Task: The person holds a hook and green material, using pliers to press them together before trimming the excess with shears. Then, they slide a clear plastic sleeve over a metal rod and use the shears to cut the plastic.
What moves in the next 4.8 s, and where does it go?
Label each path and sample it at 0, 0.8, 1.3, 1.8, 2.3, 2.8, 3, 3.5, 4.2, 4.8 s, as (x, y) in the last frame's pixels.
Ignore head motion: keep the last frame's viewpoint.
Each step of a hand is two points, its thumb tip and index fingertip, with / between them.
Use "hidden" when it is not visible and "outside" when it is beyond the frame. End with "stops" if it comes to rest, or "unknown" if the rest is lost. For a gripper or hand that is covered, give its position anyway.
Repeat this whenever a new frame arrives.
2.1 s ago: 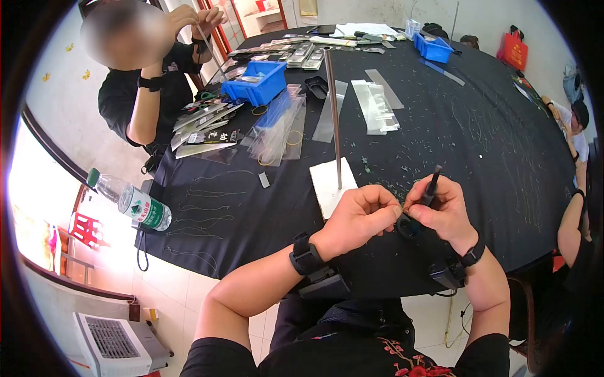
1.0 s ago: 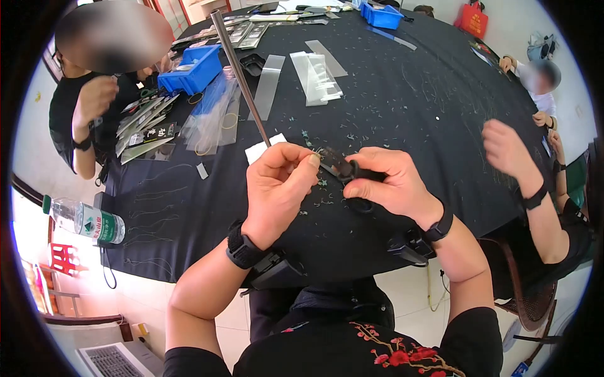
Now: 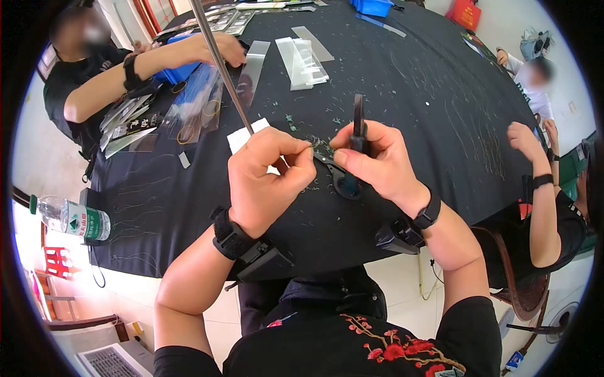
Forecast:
teal-handled pliers: (359, 141) (345, 141) (340, 154) (333, 158) (336, 162) (350, 147) (340, 154) (336, 160) (342, 174) (371, 130)
small hook with thin green line: (314, 146) (313, 150) (303, 139) (305, 139) (305, 143) (302, 135) (301, 136) (306, 147) (318, 151) (324, 150)
left hand: (305, 151)/(301, 150) (307, 156)/(300, 157) (295, 146)/(289, 147) (293, 147)/(291, 146) (299, 150)/(297, 148) (298, 146)/(296, 144) (296, 146)/(294, 144) (302, 151)/(302, 148) (309, 159)/(309, 155) (310, 150)/(317, 150)
right hand: (335, 161)/(333, 147) (341, 168)/(333, 154) (329, 185)/(323, 155) (323, 192)/(325, 163) (330, 182)/(333, 175) (343, 175)/(336, 142) (339, 182)/(330, 144) (332, 188)/(330, 157) (339, 195)/(331, 172) (350, 145)/(344, 132)

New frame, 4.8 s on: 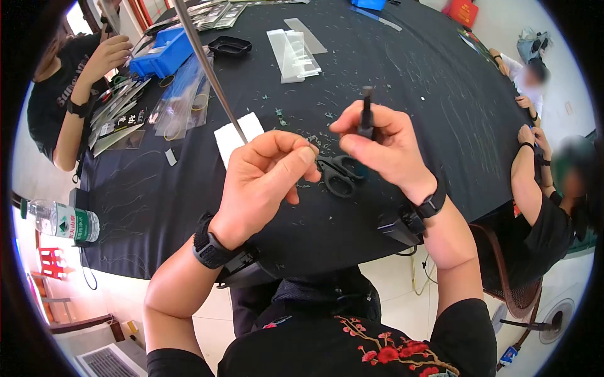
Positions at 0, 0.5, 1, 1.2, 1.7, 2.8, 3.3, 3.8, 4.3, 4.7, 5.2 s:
teal-handled pliers: (366, 126) (347, 121) (342, 114) stops
small hook with thin green line: (314, 147) (311, 146) (310, 151) (312, 151) (314, 152) (324, 156) (322, 160) (322, 152) (319, 152) (319, 156) (321, 160)
left hand: (300, 147)/(307, 147) (298, 144)/(307, 143) (295, 139)/(304, 142) (299, 144)/(308, 143) (301, 145)/(310, 144) (314, 155)/(314, 160) (316, 159)/(314, 163) (314, 154)/(315, 158) (309, 156)/(310, 162) (312, 159)/(313, 163) (314, 160)/(315, 164)
right hand: (342, 142)/(337, 128) (335, 137)/(340, 119) (317, 165)/(310, 154) (322, 160)/(317, 148) (325, 161)/(316, 153) (341, 159)/(343, 155) (334, 166)/(340, 159) (338, 149)/(339, 145) (332, 157)/(334, 147) (335, 156)/(328, 147) (336, 158)/(330, 154)

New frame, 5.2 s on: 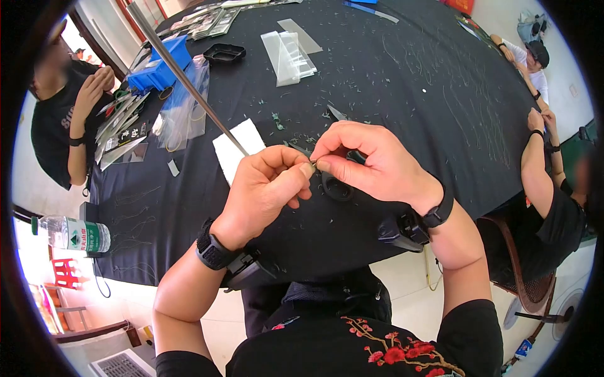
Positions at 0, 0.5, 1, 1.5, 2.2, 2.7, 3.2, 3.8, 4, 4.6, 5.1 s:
small hook with thin green line: (313, 165) (328, 126) (334, 122) (316, 149) (314, 160) (305, 154) (307, 156) (307, 155) (310, 160) (311, 159) (311, 165)
left hand: (306, 166)/(308, 169) (279, 142)/(294, 142) (285, 146)/(295, 142) (302, 156)/(308, 147) (309, 165)/(313, 166) (292, 155)/(299, 156) (299, 159)/(304, 159) (300, 160)/(303, 161) (302, 161)/(305, 162) (304, 164)/(308, 168) (301, 164)/(307, 168)
right hand: (328, 162)/(322, 159) (343, 127)/(341, 123) (350, 121)/(348, 114) (330, 149)/(328, 141) (326, 154)/(322, 150) (329, 149)/(323, 141) (319, 160)/(317, 152) (325, 159)/(319, 150) (323, 161)/(321, 155) (324, 158)/(314, 149) (323, 165)/(311, 150)

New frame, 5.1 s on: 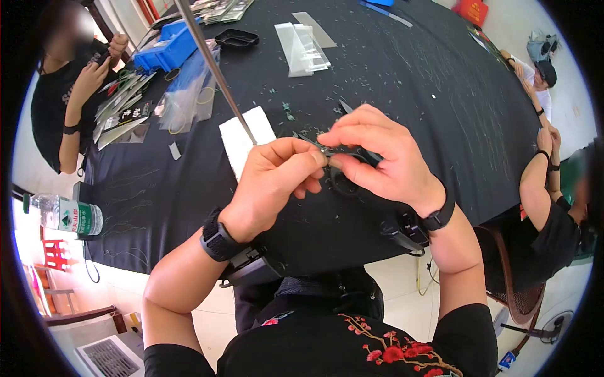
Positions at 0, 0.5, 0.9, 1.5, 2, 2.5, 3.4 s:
left hand: (316, 155)/(321, 160) (313, 149)/(320, 155) (310, 146)/(316, 148) (319, 154)/(320, 157) (318, 157)/(319, 163) (323, 157)/(325, 162) (320, 161)/(321, 166)
right hand: (339, 159)/(330, 141) (343, 150)/(343, 139) (343, 157)/(344, 150) (337, 161)/(339, 152) (337, 158)/(333, 147) (340, 153)/(335, 146) (337, 164)/(334, 157)

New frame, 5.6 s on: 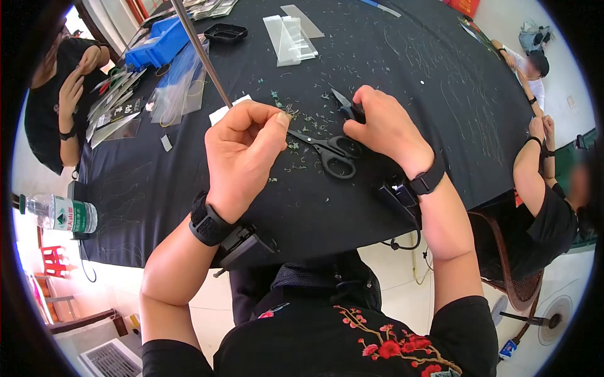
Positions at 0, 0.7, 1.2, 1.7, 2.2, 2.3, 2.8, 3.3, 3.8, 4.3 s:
teal-handled pliers: (354, 110) (336, 117) (325, 125) (325, 134) (324, 136) (324, 136) (325, 134) (325, 158) (327, 143) (327, 137)
right hand: (352, 121)/(362, 105) (335, 145)/(320, 103) (329, 145)/(315, 109) (316, 169)/(311, 123) (315, 171)/(310, 128) (315, 170)/(309, 127) (318, 158)/(311, 127) (321, 191)/(302, 151) (317, 177)/(310, 132) (318, 160)/(311, 132)

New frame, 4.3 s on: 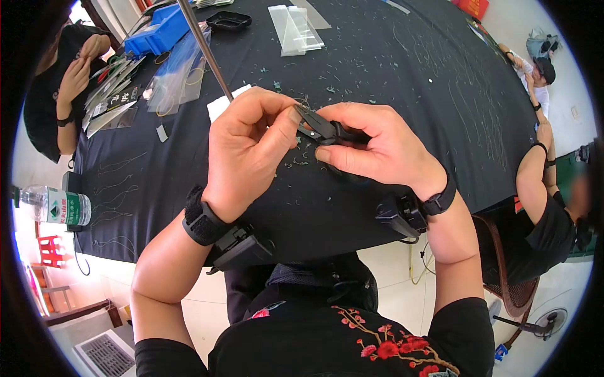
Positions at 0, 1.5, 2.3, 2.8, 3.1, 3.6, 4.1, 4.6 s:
teal-handled pliers: (334, 133) (334, 101) stops
black shears: (317, 137) (317, 137) (317, 137) (317, 137) (317, 137) (317, 137) (317, 137) (329, 116)
small hook with thin green line: (297, 108) (328, 110) (424, 42) (329, 111) (325, 119) (323, 130) (132, 40) (276, 90)
left hand: (296, 114)/(296, 114) (303, 119)/(311, 117) (264, 94)/(286, 94) (297, 118)/(305, 91) (311, 128)/(321, 118) (311, 132)/(316, 132) (133, 68)/(153, 51) (262, 99)/(269, 99)
right hand: (323, 157)/(316, 126) (342, 110)/(338, 103) (435, 50)/(426, 43) (341, 111)/(340, 102) (338, 120)/(335, 111) (331, 125)/(330, 120) (337, 136)/(339, 121) (350, 131)/(346, 119)

